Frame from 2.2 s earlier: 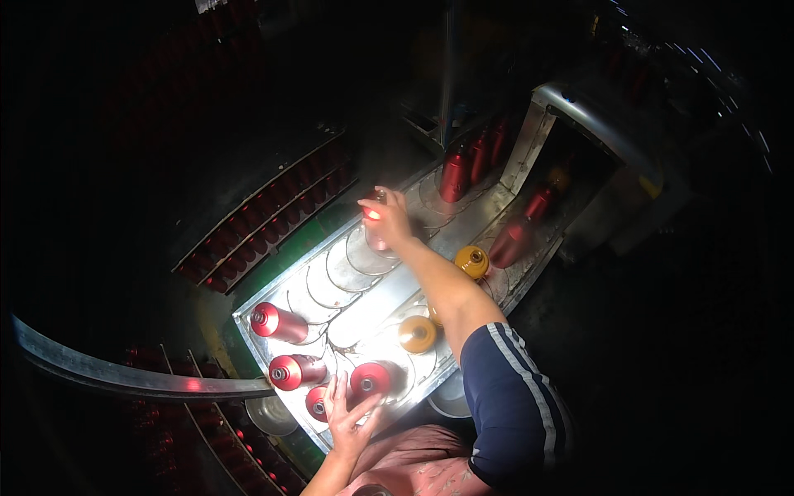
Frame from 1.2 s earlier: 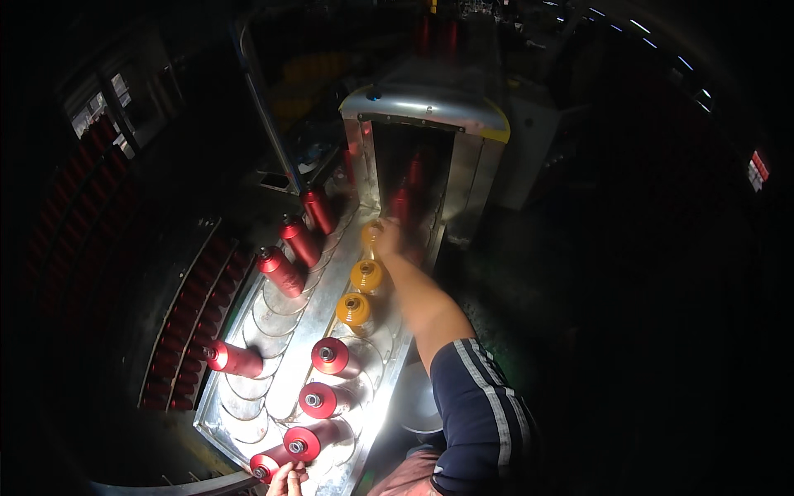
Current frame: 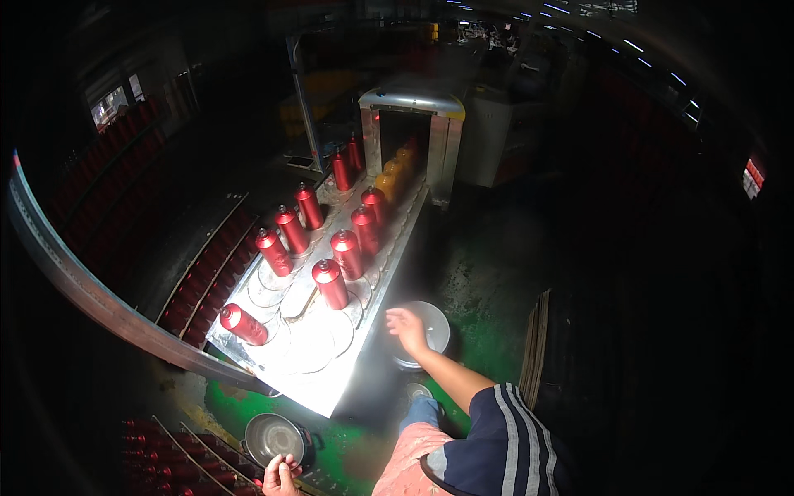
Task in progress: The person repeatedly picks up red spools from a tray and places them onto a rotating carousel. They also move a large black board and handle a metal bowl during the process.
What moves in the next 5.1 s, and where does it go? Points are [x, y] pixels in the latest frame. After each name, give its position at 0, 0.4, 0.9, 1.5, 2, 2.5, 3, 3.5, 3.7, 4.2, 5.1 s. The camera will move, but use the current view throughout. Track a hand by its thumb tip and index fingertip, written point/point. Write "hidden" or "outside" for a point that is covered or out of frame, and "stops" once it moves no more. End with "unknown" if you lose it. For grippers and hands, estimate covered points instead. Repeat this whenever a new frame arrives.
red metal bottle: hidden [210, 490] [210, 490] [203, 490] [293, 457] [422, 341] [434, 306] [454, 291] [416, 246] [371, 217] [385, 186]
red metal bottle: hidden hidden outside outside outside [373, 400] [369, 316] [378, 317] [355, 305] [265, 240] [249, 320]
left hand: [280, 464]/[275, 456] outside outside outside outside [340, 382]/[347, 368] [395, 297]/[394, 299] [391, 282]/[393, 285] [331, 259]/[350, 262] [249, 219]/[239, 206] [280, 287]/[275, 276]
right hand: [390, 319]/[385, 313] [303, 428]/[298, 426] outside outside [300, 463]/[277, 450] [445, 310]/[432, 301] [428, 278]/[422, 289] [454, 256]/[440, 258] [427, 213]/[423, 204] [358, 217]/[351, 203] [408, 283]/[402, 271]

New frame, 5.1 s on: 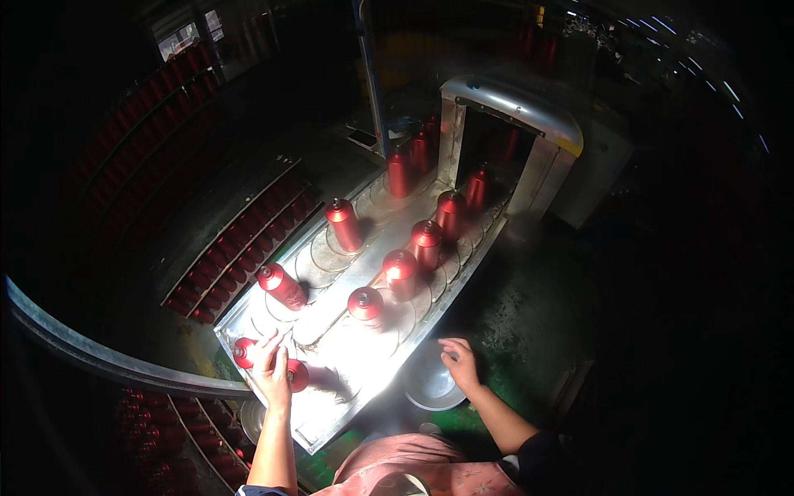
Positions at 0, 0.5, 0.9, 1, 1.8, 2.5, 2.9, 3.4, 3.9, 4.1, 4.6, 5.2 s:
red metal bottle: [254, 355] [294, 380] hidden hidden hidden hidden hidden hidden hidden hidden hidden hidden
red metal bottle: hidden hidden [183, 424] [183, 424] [174, 428] [257, 469] [395, 420] [453, 387] [481, 375] [498, 378] [456, 282] [420, 257]
red metal bottle: hidden hidden [193, 461] [193, 461] [189, 466] outside [339, 480] [391, 416] [399, 389] [398, 392] [340, 384] [353, 331]
left hand: [286, 350]/[282, 336] [321, 491]/[319, 484] outside outside [186, 465]/[174, 459] outside [309, 483]/[302, 457] [394, 395]/[411, 388] [432, 388]/[434, 385] [426, 391]/[431, 383] [303, 363]/[305, 349] [361, 350]/[356, 327]
right hand: [443, 357]/[441, 343] [359, 447]/[351, 439] [296, 485]/[283, 482] [256, 485]/[244, 483] [174, 441]/[161, 438] [249, 477]/[248, 457] [428, 424]/[428, 405] [463, 379]/[449, 376] [486, 358]/[474, 355] [502, 358]/[488, 352] [467, 277]/[466, 252] [407, 267]/[402, 248]

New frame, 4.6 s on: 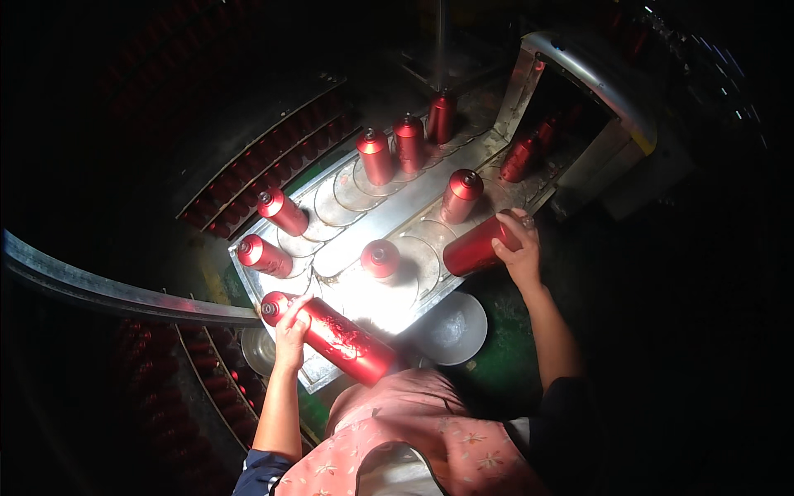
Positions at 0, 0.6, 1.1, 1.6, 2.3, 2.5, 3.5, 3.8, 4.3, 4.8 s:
red metal bottle: [481, 246] [443, 213] [467, 205] hidden hidden hidden hidden hidden hidden hidden
red metal bottle: [347, 343] [365, 285] [395, 265] hidden hidden hidden hidden hidden hidden hidden
red metal bottle: hidden hidden hidden [164, 455] [148, 437] [152, 431] [235, 486] [369, 450] [468, 356] [490, 334]
red metal bottle: hidden hidden hidden hidden [188, 464] [186, 463] [244, 490] [312, 481] [391, 392] [404, 363]
left hand: [309, 319]/[310, 302] [369, 306]/[368, 281] [369, 405]/[371, 396] [278, 491]/[272, 484] [196, 459]/[181, 457] [191, 456]/[178, 455] [236, 492]/[221, 480] [277, 477]/[276, 446] [425, 372]/[419, 368] [441, 347]/[434, 348]
right hand: [492, 242]/[496, 216] [426, 221]/[424, 200] [422, 381]/[417, 370] [281, 467]/[267, 464] [169, 435]/[158, 434] [172, 433]/[163, 435] [261, 466]/[262, 444] [423, 432]/[421, 408] [469, 339]/[452, 336] [493, 318]/[473, 317]

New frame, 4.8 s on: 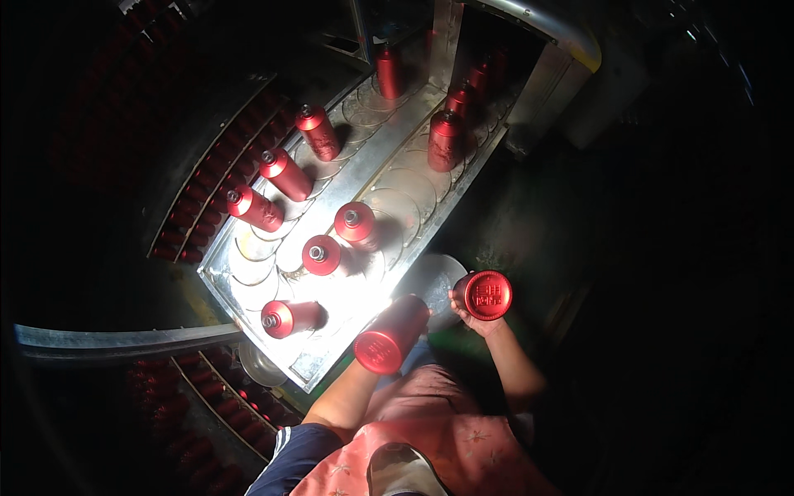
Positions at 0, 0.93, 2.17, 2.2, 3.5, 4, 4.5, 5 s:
red metal bottle: [483, 295] [449, 128] hidden hidden hidden hidden hidden hidden
red metal bottle: [392, 334] [309, 313] hidden hidden hidden hidden hidden hidden
red metal bottle: hidden hidden [168, 405] [168, 405] [289, 453] [448, 361] [491, 318] [502, 299]
red metal bottle: hidden hidden [192, 447] [192, 446] [258, 442] [369, 395] [397, 328] [382, 326]
left hand: [429, 313]/[422, 315] [332, 318]/[318, 301] [205, 448]/[192, 446] [203, 445]/[190, 443] [238, 441]/[222, 429] [344, 368]/[375, 355] [430, 309]/[432, 304] [347, 289]/[362, 284]
right hand: [487, 277]/[465, 277] [456, 130]/[454, 110] [183, 419]/[168, 415] [181, 417]/[166, 412] [301, 451]/[297, 427] [483, 339]/[466, 327] [498, 298]/[480, 284] [505, 274]/[493, 260]

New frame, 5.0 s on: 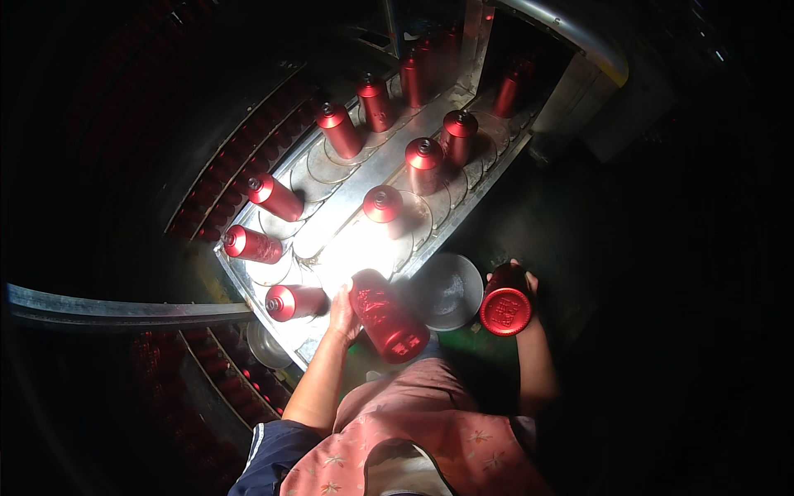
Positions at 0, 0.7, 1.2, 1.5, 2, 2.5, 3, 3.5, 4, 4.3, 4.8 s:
red metal bottle: [507, 300] [450, 277] [426, 228] [399, 202] [393, 244] hidden hidden hidden hidden hidden hidden
red metal bottle: [387, 317] [332, 273] [350, 249] [366, 245] [352, 276] hidden hidden hidden hidden hidden hidden
red metal bottle: hidden hidden hidden hidden hidden hidden [227, 455] [226, 428] [209, 364] [209, 349] [208, 362]
red metal bottle: hidden hidden hidden hidden hidden outside [276, 493] [265, 480] [224, 423] [213, 406] [217, 403]
left hand: [356, 279]/[370, 275] [345, 267]/[333, 247] [356, 251]/[346, 237] [371, 249]/[353, 234] [340, 407]/[341, 401] [297, 495]/[290, 495] [284, 481]/[274, 485] [268, 483]/[261, 480] [215, 413]/[212, 400] [210, 395]/[209, 384] [212, 399]/[213, 385]
right hand: [513, 275]/[502, 261] [472, 270]/[471, 241] [423, 236]/[416, 214] [394, 214]/[384, 195] [412, 294]/[399, 288] [268, 457]/[257, 458] [236, 457]/[226, 461] [215, 418]/[209, 409] [208, 360]/[211, 367] [207, 343]/[208, 357] [204, 355]/[201, 365]

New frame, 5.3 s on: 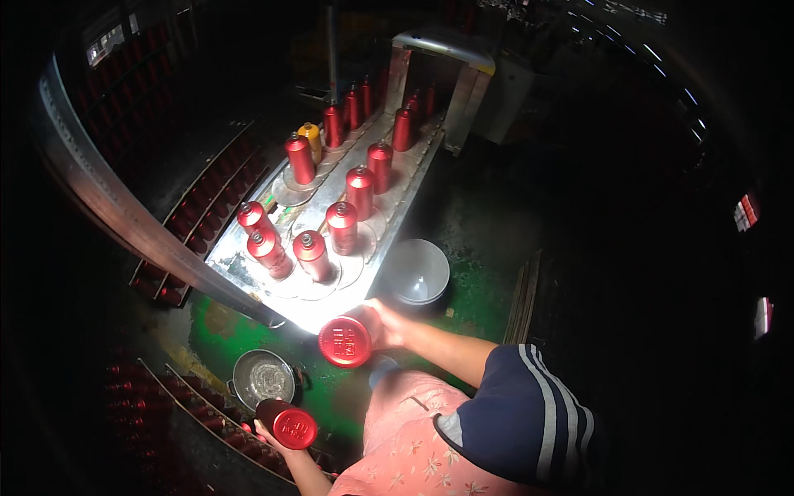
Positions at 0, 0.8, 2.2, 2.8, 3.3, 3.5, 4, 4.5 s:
red metal bottle: [351, 337] [439, 111] hidden hidden hidden hidden hidden hidden
red metal bottle: [285, 423] [332, 230] [336, 114] [318, 135] [311, 143] [297, 163] hidden hidden
left hand: [255, 415]/[269, 403] [281, 207]/[291, 204] [331, 107]/[323, 95] [322, 130]/[309, 118] [312, 145]/[298, 130] [316, 197]/[307, 189] [323, 432]/[318, 426] [265, 451]/[263, 445]
right hand: [366, 300]/[345, 316] [437, 108]/[437, 96] [505, 193]/[503, 187] [522, 203]/[517, 197] [488, 183]/[484, 177] [457, 188]/[451, 181] [358, 315]/[346, 312] [276, 341]/[262, 342]

